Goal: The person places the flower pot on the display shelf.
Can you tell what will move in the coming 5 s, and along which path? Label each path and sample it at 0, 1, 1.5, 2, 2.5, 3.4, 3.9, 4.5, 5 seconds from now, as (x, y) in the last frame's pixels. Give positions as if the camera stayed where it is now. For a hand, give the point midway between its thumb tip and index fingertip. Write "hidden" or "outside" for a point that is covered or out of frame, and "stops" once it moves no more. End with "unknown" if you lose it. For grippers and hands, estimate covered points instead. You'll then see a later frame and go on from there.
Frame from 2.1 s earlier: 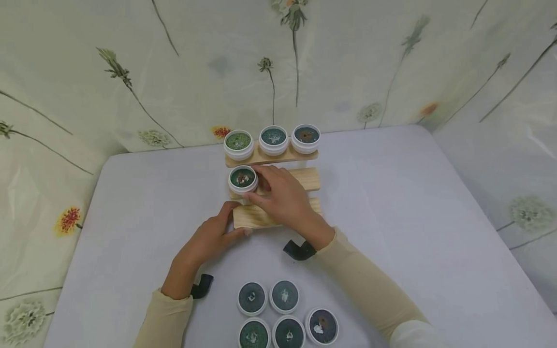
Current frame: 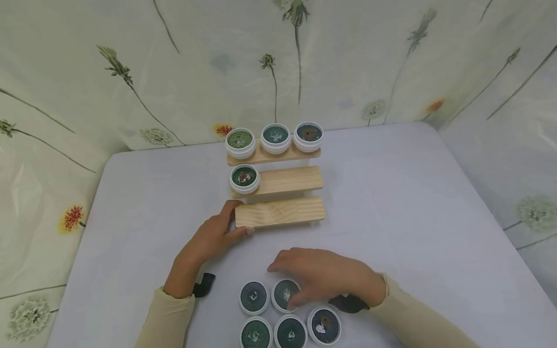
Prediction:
white pot with gray-green top: (286, 295) (286, 284) (288, 274) (291, 270) (293, 262) (295, 258) (289, 218) (279, 178) (280, 174)
right hand: (290, 284) (291, 277) (292, 267) (297, 264) (296, 255) (302, 256) (296, 217) (290, 179) (292, 177)

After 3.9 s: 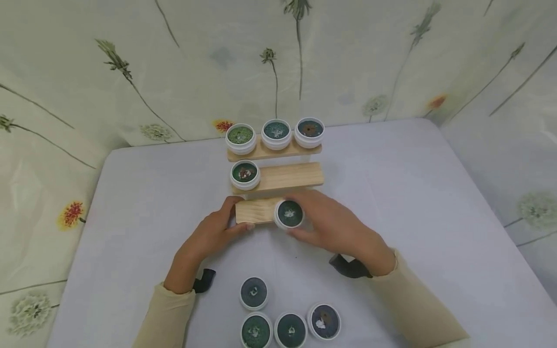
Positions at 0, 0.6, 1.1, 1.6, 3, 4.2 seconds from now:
white pot with gray-green top: (290, 215) (280, 175) (281, 171) stops
white pot with dark teal top: (254, 292) (254, 292) (254, 292) (254, 292) (272, 266) (315, 172)
right hand: (296, 214) (290, 176) (292, 174) (296, 179) (282, 264) (324, 175)

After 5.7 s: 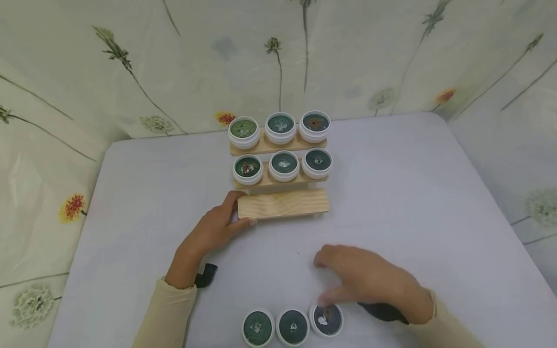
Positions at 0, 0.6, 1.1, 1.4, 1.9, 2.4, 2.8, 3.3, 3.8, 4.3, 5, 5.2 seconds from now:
white pot with navy and orange top: (327, 318) (324, 317) (324, 277) (325, 238) (320, 197) stops
white pot with dark green top: (292, 327) (292, 327) (292, 327) (292, 327) (292, 327) (292, 327) (292, 327) (292, 327) (293, 326) (290, 296) (292, 210) (291, 203)
right hand: (328, 279) (326, 316) (325, 276) (329, 234) (330, 197) (332, 197) (341, 204) (311, 264) (299, 317) (299, 294) (301, 211) (300, 203)

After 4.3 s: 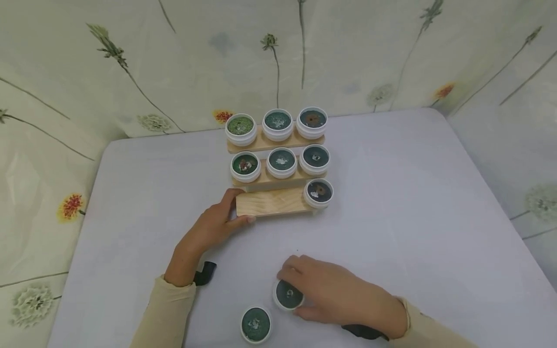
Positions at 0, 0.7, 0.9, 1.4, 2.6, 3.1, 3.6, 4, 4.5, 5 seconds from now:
white pot with dark green top: (289, 294) (290, 208) (289, 200) (289, 195) stops
white pot with green patterned top: (256, 324) (256, 324) (256, 324) (256, 324) (255, 328) (257, 270) (250, 220) (250, 208) (247, 201) (249, 200)
right hand: (298, 292) (299, 208) (298, 200) (300, 198) (263, 329) (266, 269) (259, 218) (259, 206) (257, 200) (259, 199)

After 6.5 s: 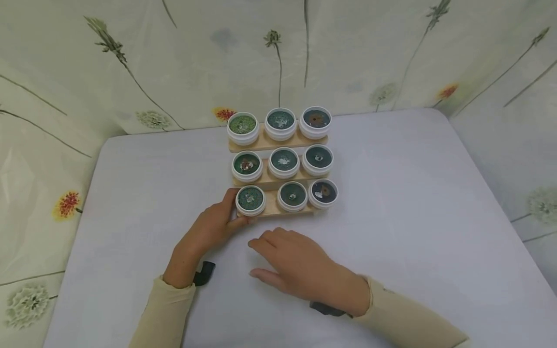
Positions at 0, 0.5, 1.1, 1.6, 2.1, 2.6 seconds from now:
right hand: (264, 254) (314, 256) (349, 210) (338, 208) stops

